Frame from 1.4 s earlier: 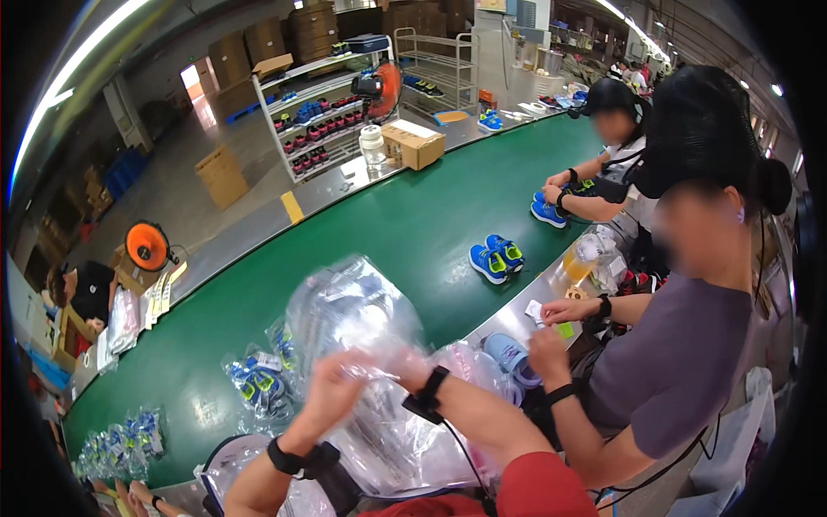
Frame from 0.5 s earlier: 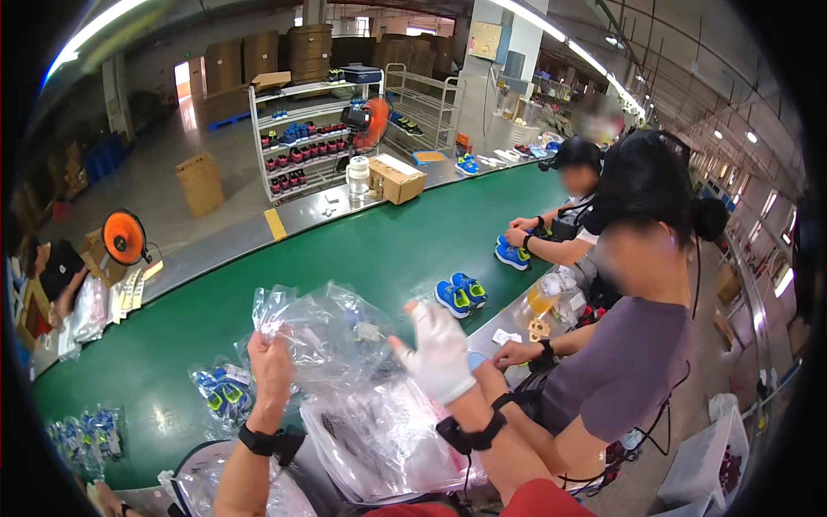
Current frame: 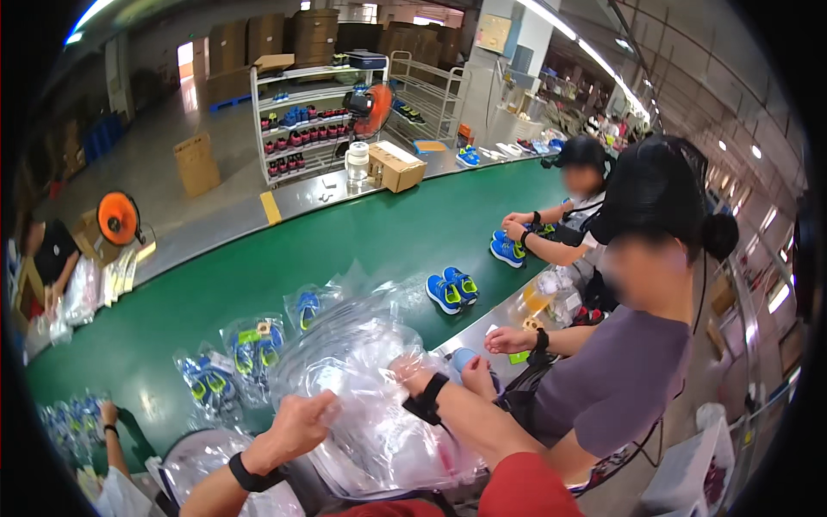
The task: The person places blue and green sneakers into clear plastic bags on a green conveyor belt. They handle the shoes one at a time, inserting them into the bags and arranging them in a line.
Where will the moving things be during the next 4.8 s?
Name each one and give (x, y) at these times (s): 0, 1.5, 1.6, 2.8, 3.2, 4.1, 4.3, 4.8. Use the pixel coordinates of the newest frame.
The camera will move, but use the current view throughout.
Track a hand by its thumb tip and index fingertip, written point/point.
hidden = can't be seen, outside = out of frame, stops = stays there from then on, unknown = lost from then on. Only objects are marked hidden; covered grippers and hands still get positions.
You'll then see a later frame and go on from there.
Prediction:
pair of blue and green sneakers: (452, 290) (405, 249) (395, 240) (371, 342) (354, 321) (324, 282) stops
clear plastic bag: (346, 349) (309, 335) (307, 335) (346, 336) (346, 370) (324, 285) stops
clear plastic bag: hidden hidden hidden hidden hidden (273, 344) (288, 337) (347, 319)
left hand: (326, 406)/(329, 403) (274, 318)/(276, 319) (270, 315)/(273, 318) (346, 365)/(349, 363) (352, 393)/(364, 386) (252, 332)/(255, 338) (285, 340)/(291, 345) (283, 304)/(290, 311)
right hand: (350, 372)/(347, 362) (415, 259)/(416, 270) (408, 245)/(402, 258) (344, 383)/(348, 383) (339, 409)/(337, 404) (401, 328)/(402, 327) (361, 361)/(359, 357) (412, 323)/(420, 322)

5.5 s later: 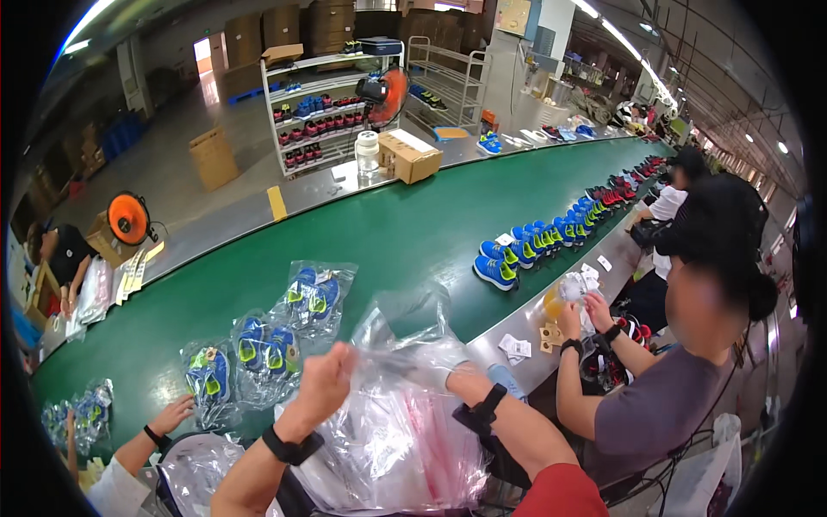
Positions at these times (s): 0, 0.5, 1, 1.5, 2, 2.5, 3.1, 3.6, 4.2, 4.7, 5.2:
pair of blue and green sneakers: (496, 265) (496, 265) (493, 271) (458, 250) (369, 367) (347, 388) (354, 376) (333, 301) (285, 340) stops
clear plastic bag: (404, 343) (341, 310) (340, 336) (354, 328) (320, 328) (367, 386) (362, 390) (319, 313) (288, 340) stops
clear plastic bag: hidden hidden hidden hidden hidden hidden hidden hidden (335, 368) (303, 366) (312, 395)
left hand: (352, 361)/(355, 360) (289, 297)/(292, 305) (297, 337)/(297, 343) (306, 315)/(306, 314) (344, 337)/(349, 320) (375, 404)/(385, 395) (365, 444)/(366, 440) (283, 337)/(280, 337) (319, 366)/(327, 373) (259, 339)/(266, 339) (281, 359)/(284, 358)
right hand: (409, 358)/(412, 356) (394, 303)/(383, 302) (503, 301)/(503, 286) (463, 263)/(466, 271) (382, 391)/(394, 373) (376, 424)/(378, 403) (355, 401)/(363, 390) (303, 336)/(306, 329) (325, 398)/(322, 395) (380, 375)/(377, 362) (404, 427)/(396, 421)

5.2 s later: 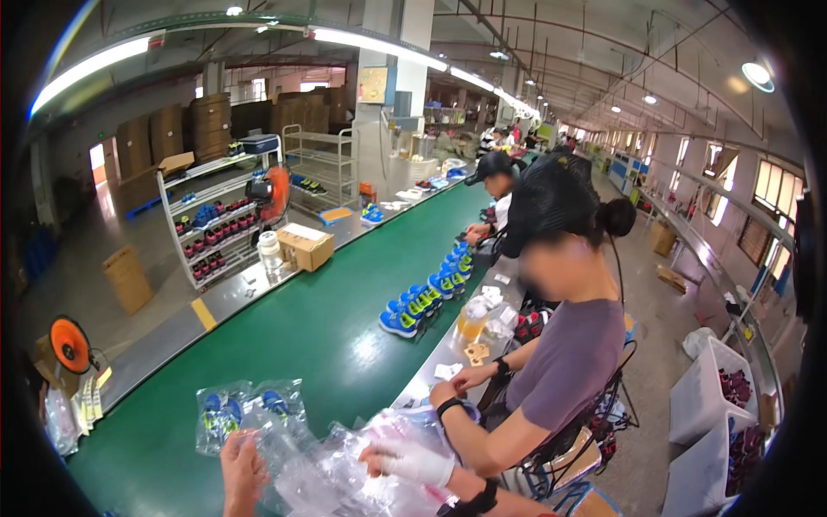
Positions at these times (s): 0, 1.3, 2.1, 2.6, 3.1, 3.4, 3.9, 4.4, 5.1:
pair of blue and green sneakers: hidden hidden hidden hidden hidden hidden (327, 370) (329, 383) (341, 391)
clear plastic bag: (287, 463) (277, 462) (268, 474) (266, 474) (272, 460) (260, 458) (255, 460) (247, 471) (263, 442)
left hand: (251, 440)/(253, 438) (237, 439)/(245, 438) (236, 450)/(245, 448) (226, 447)/(234, 446) (235, 437)/(243, 436) (226, 436)/(235, 434) (218, 431)/(227, 431) (193, 464)/(199, 466) (214, 424)/(222, 432)
right hand: (370, 461)/(363, 461) (360, 473)/(358, 471) (387, 471)/(384, 468) (378, 401)/(381, 388) (378, 405)/(374, 405) (380, 411)/(375, 411) (404, 398)/(401, 396) (355, 407)/(347, 395) (368, 405)/(365, 400)

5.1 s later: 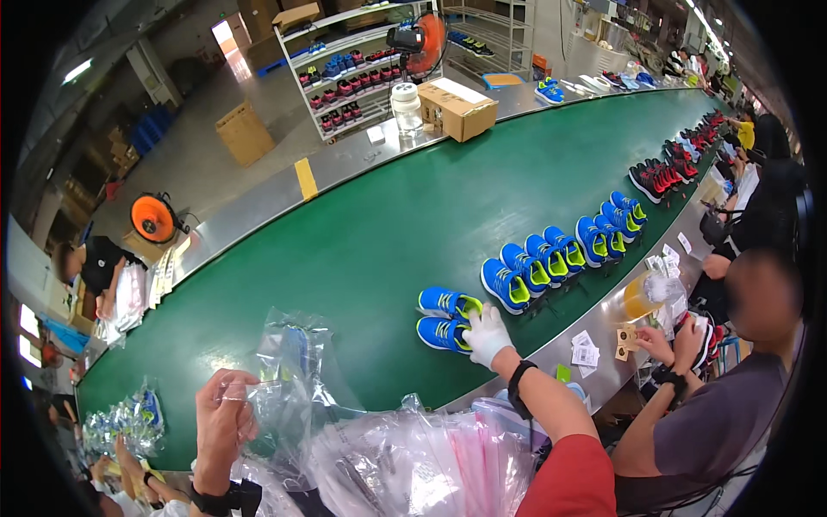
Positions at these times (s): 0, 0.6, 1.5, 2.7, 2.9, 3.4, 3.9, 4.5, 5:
pair of blue and green sneakers: (450, 319) (382, 414) (362, 468) (387, 509) outside (383, 483) (414, 444) (382, 455) (354, 438)
clear plastic bag: (300, 411) (314, 371) (369, 387) (332, 388) (341, 390) (316, 394) (414, 394) (407, 432) (367, 432)
left hand: (238, 381)/(250, 387) (287, 344)/(300, 338) (318, 337)/(314, 342) (294, 368)/(303, 379) (294, 363)/(307, 372) (435, 426)/(443, 414) (387, 456)/(389, 447) (365, 475)/(359, 471) (355, 485)/(363, 488)
right hand: (475, 343)/(474, 335) (457, 475)/(451, 443) (364, 500)/(377, 486) (461, 516)/(467, 504) outside/(510, 510) (400, 507)/(405, 501) (401, 487)/(409, 474) (384, 500)/(402, 479) (371, 479)/(376, 467)

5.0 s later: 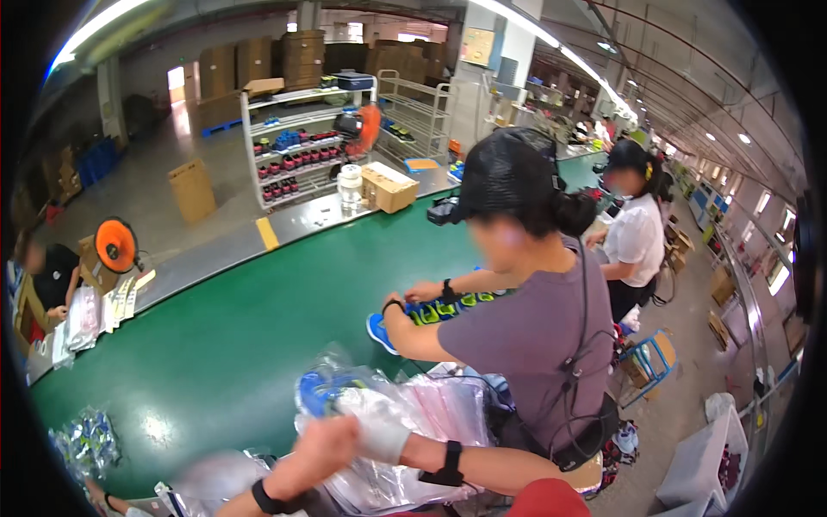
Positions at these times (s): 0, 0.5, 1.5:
pair of blue and green sneakers: (327, 394) (320, 381) (212, 360)
clear plastic bag: (336, 388) (327, 381) (213, 359)
left hand: (334, 426)/(340, 428) (351, 464)/(351, 466) (432, 425)/(411, 432)
right hand: (342, 436)/(343, 428) (317, 420)/(326, 412) (453, 452)/(453, 442)

